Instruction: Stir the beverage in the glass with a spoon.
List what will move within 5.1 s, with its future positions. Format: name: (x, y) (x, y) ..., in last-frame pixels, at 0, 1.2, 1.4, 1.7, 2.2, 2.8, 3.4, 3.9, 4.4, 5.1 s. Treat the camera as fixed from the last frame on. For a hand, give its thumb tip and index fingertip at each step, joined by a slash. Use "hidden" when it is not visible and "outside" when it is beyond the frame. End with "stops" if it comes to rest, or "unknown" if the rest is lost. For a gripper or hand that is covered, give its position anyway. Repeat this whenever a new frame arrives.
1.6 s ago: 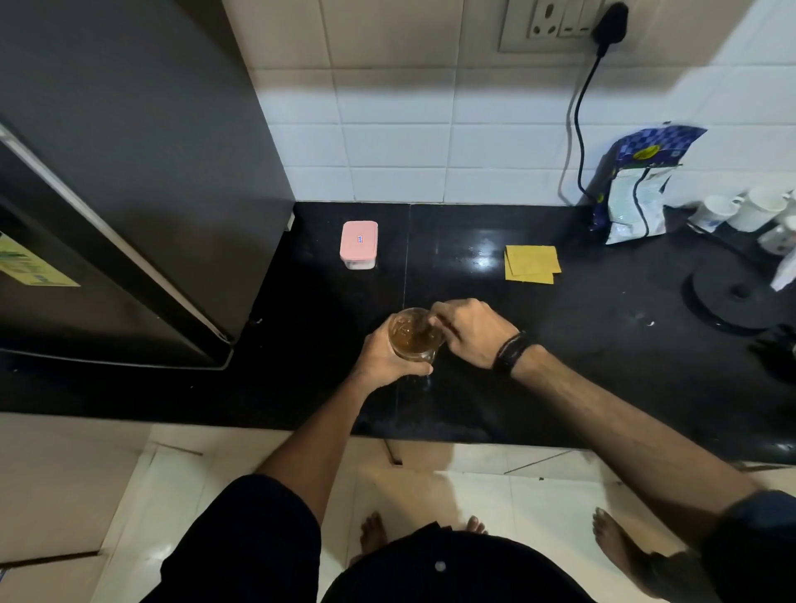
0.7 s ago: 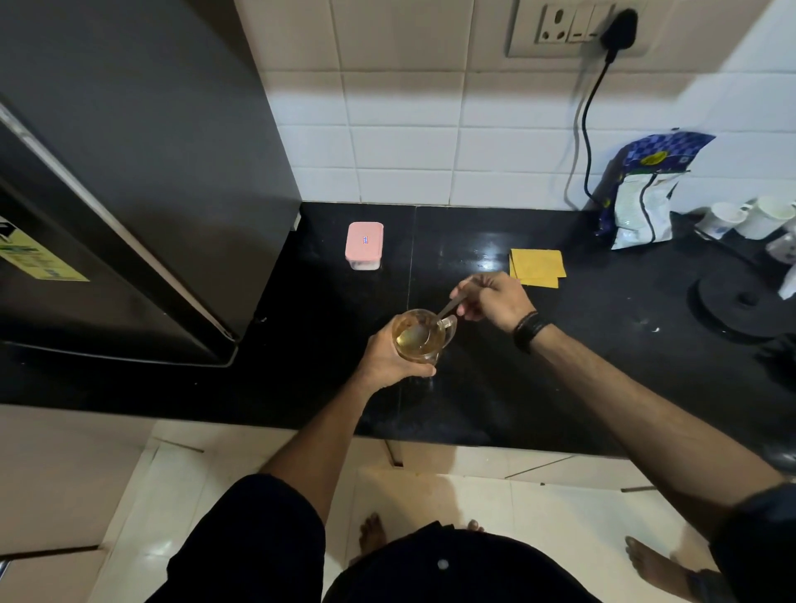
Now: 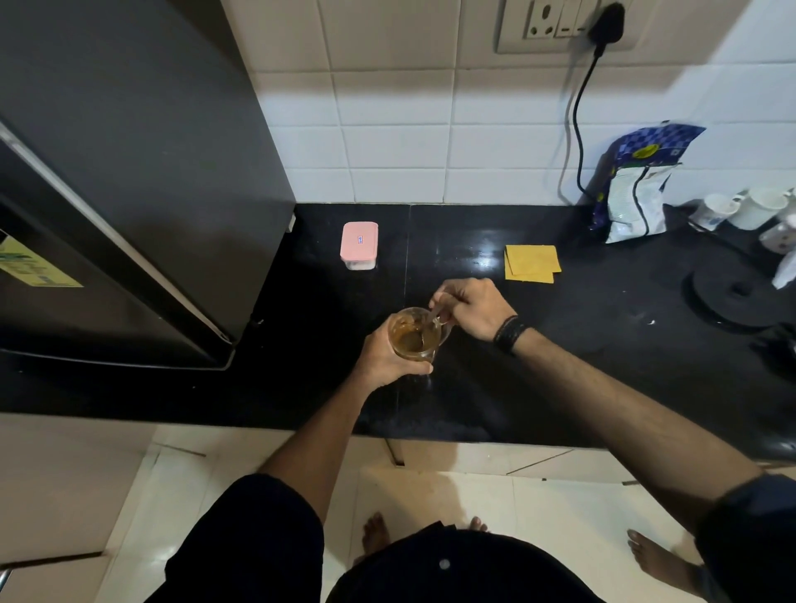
metal spoon: (433, 317) (452, 317) (451, 320) (425, 322) (449, 321) (454, 336) (453, 334) hidden hidden (453, 332)
right hand: (442, 293)/(435, 306) (490, 307)/(471, 307) (479, 312)/(464, 309) (435, 317)/(432, 323) (476, 308)/(462, 312) (492, 353)/(476, 342) (490, 348)/(473, 333) (435, 320)/(433, 316) (438, 324)/(437, 318) (492, 344)/(476, 335)

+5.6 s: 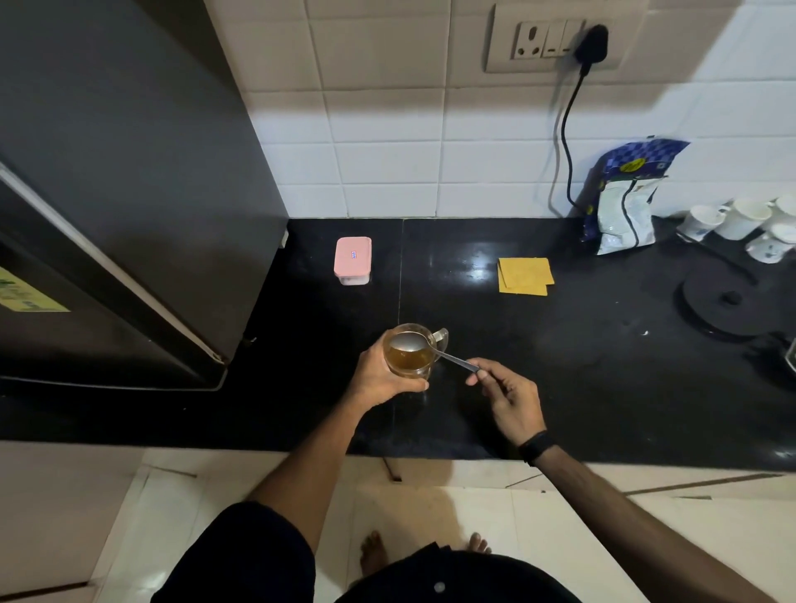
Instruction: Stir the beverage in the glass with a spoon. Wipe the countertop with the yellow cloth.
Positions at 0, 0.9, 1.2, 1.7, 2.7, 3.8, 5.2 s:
clear glass mug: (409, 351) (409, 352) (410, 350) (414, 338) (426, 270) stops
metal spoon: (446, 356) (471, 285) (472, 282) (471, 285) stops
yellow cloth: (525, 276) (525, 276) (525, 276) (525, 276) (528, 266) (495, 361) (395, 359)
left hand: (428, 391)/(410, 343) (429, 391)/(409, 340) (428, 390)/(410, 340) (434, 373)/(413, 328) (455, 293)/(415, 257) (388, 352)/(388, 328) (328, 349)/(323, 326)
right hand: (485, 375)/(469, 373) (469, 301)/(469, 302) (478, 302)/(481, 305) (472, 297)/(479, 291) (511, 273)/(516, 274) (494, 385)/(480, 349) (387, 379)/(390, 341)

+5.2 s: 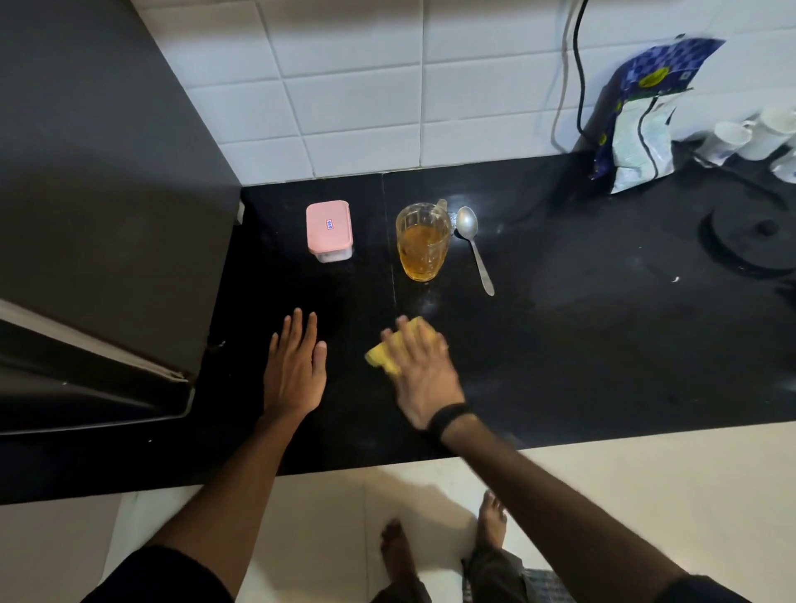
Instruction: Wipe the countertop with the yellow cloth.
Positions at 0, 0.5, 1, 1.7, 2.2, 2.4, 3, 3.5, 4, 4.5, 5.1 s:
yellow cloth: (400, 348) (364, 315) (419, 334) (558, 353) (498, 333) (471, 378) (335, 372) (336, 311) (382, 315) (408, 426) (538, 218)
left hand: (317, 343)/(306, 316) (295, 341)/(286, 314) (334, 348)/(317, 319) (370, 341)/(351, 314) (354, 352)/(334, 330) (356, 355)/(334, 329) (306, 340)/(294, 319) (288, 330)/(285, 313) (311, 326)/(303, 310) (385, 314)/(370, 295) (406, 312)/(386, 292)
right hand: (394, 371)/(391, 326) (353, 349)/(343, 312) (417, 353)/(409, 317) (538, 383)/(540, 342) (492, 356)/(487, 314) (466, 408)/(455, 360) (334, 406)/(312, 363) (324, 353)/(314, 314) (380, 335)/(369, 300) (407, 415)/(389, 402) (535, 242)/(541, 216)

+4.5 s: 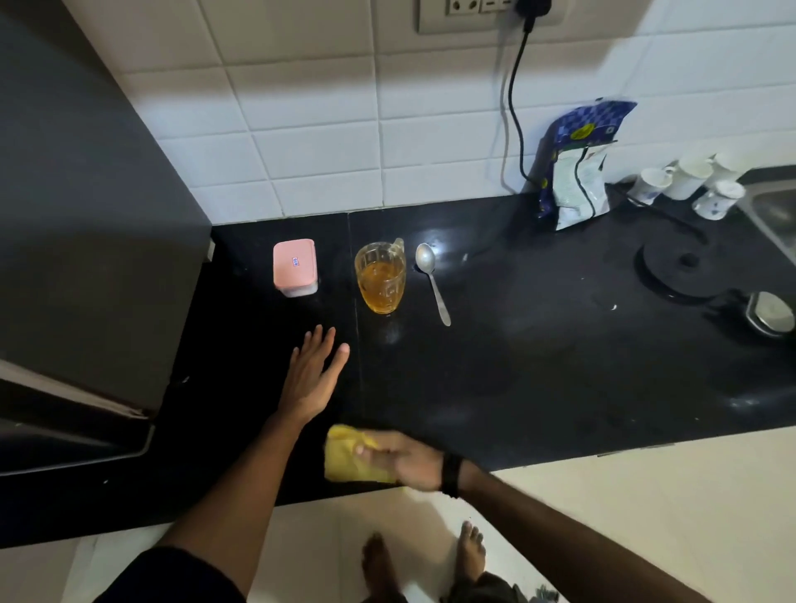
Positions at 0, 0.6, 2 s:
clear glass mug: (381, 276) (381, 276) (394, 321)
yellow cloth: (356, 455) (483, 256) (502, 283)
left hand: (343, 347)/(331, 328) (364, 344)/(347, 325) (365, 369)/(345, 340)
right hand: (357, 444)/(343, 433) (484, 276)/(489, 252) (379, 349)/(408, 276)

